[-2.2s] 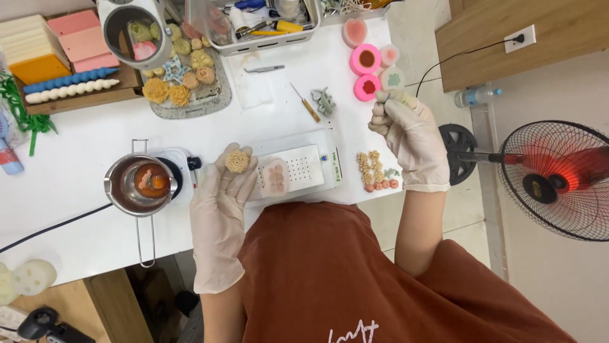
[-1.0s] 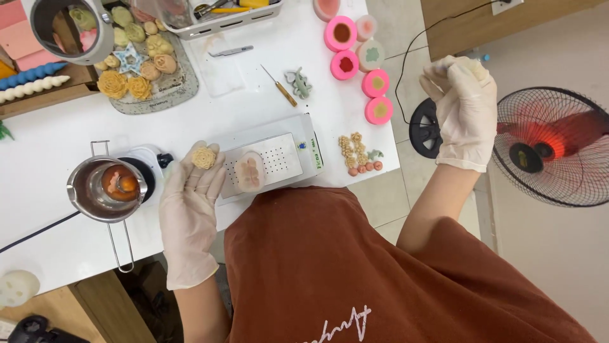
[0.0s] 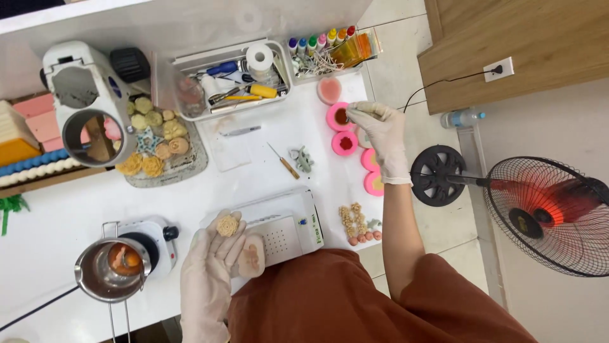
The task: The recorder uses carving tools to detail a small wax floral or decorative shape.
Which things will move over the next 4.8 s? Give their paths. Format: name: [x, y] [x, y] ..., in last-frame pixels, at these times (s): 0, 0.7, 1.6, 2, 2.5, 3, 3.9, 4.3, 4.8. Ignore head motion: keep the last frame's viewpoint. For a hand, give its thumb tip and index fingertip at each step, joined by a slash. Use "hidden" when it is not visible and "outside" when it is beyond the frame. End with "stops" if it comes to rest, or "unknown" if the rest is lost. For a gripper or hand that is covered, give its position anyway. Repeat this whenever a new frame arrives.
beige wax flower: [227, 225] [246, 200] stops
left hand: [199, 230]/[224, 217] [219, 197]/[240, 194] [227, 194]/[244, 192] stops
right hand: [352, 113]/[352, 108] [342, 48]/[344, 43] [335, 61]/[327, 49] [337, 53]/[340, 46] [323, 67]/[323, 57] [335, 59]/[337, 54] [333, 54]/[345, 51] [344, 67]/[340, 56] [338, 68]/[336, 59]

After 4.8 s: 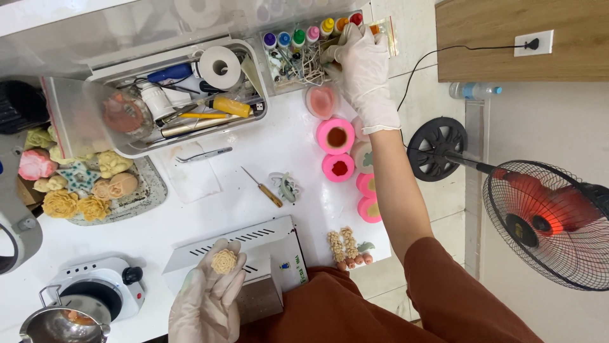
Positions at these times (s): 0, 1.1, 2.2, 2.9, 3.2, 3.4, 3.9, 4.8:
beige wax flower: [224, 261] [227, 260] [237, 270] [239, 271] [242, 272] [241, 272] [237, 274] [234, 261]
left hand: [193, 268]/[217, 249] [196, 267]/[220, 247] [207, 279]/[231, 256] [208, 281]/[232, 255] [210, 282]/[234, 256] [208, 282]/[233, 257] [206, 285]/[231, 257] [201, 271]/[226, 248]
right hand: [329, 74]/[326, 62] [282, 73]/[280, 62] [320, 64]/[325, 30] [322, 69]/[321, 57] [302, 83]/[294, 65] [303, 84]/[297, 67] [326, 89]/[325, 74] [294, 85]/[298, 71]

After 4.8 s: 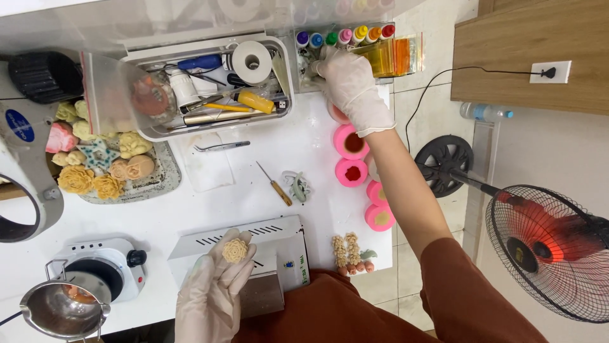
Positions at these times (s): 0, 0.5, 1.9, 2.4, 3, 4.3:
beige wax flower: [235, 251] [236, 252] hidden [229, 323] [220, 333] outside
left hand: [202, 255]/[228, 237] [205, 257]/[230, 238] [226, 271]/[241, 245] [254, 321]/[258, 302] [242, 331]/[249, 318] outside
right hand: [314, 84]/[319, 71] [307, 80]/[317, 67] [308, 185]/[302, 178] [267, 335]/[266, 318] outside outside

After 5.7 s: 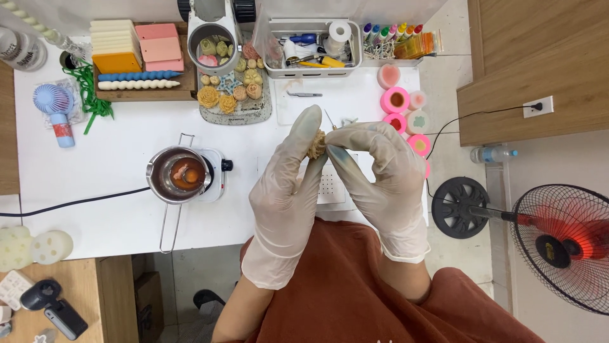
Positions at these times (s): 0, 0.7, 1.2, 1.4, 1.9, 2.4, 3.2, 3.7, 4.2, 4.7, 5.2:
left hand: [325, 157]/[312, 116] [321, 158]/[316, 118] [318, 158]/[316, 118] [317, 158]/[312, 118] [311, 152]/[312, 112] [313, 153]/[311, 115] [312, 155]/[310, 115] [313, 153]/[313, 116] [315, 153]/[316, 116] [316, 153]/[314, 122] [319, 156]/[309, 113]

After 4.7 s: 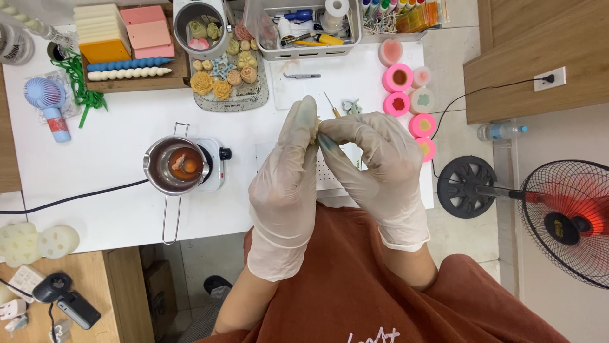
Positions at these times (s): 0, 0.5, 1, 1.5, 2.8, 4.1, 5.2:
beige wax flower: [314, 131] [310, 129] [298, 128] [263, 133] [282, 151] [310, 172] [305, 168]
wooden-handled carving awl: [334, 111] [334, 111] [334, 111] [334, 111] [326, 87] [265, 177] [293, 183]
left hand: [310, 143]/[307, 110] [315, 146]/[301, 101] [312, 143]/[293, 102] [280, 145]/[263, 111] [295, 164]/[280, 129] [319, 184]/[308, 147] [314, 181]/[302, 144]
right hand: [327, 141]/[330, 129] [323, 139]/[327, 123] [392, 101]/[390, 92] [392, 123]/[392, 118] [334, 97]/[343, 64] [378, 153]/[370, 156] [355, 165]/[354, 164]

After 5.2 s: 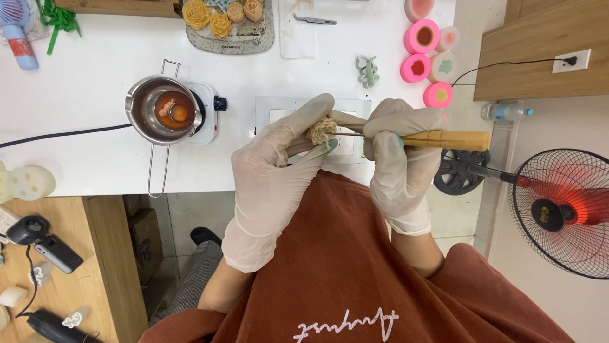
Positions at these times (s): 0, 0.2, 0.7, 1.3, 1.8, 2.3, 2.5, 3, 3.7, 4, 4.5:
beige wax flower: [322, 131] [321, 130] [321, 129] [321, 128] [320, 129] [320, 130] [320, 131] [319, 131] [307, 119] [281, 105] [275, 99]
wooden-handled carving awl: [411, 138] [404, 144] [388, 158] [367, 186] [361, 187] [356, 188] [355, 188] [356, 187] [417, 153] [443, 141] [447, 119]
left hand: [330, 146]/[322, 100] [330, 146]/[321, 100] [331, 145]/[324, 100] [329, 143]/[324, 104] [326, 145]/[323, 107] [328, 146]/[323, 106] [328, 146]/[324, 106] [326, 145]/[323, 107] [319, 134]/[309, 87] [255, 101]/[303, 88] [263, 98]/[290, 84]
right hand: [385, 132]/[381, 131] [377, 137]/[375, 136] [355, 144]/[350, 139] [338, 169]/[335, 162] [330, 165]/[331, 160] [327, 162]/[329, 158] [326, 162]/[328, 159] [330, 163]/[329, 158] [399, 149]/[393, 138] [424, 136]/[424, 128] [425, 116]/[426, 115]

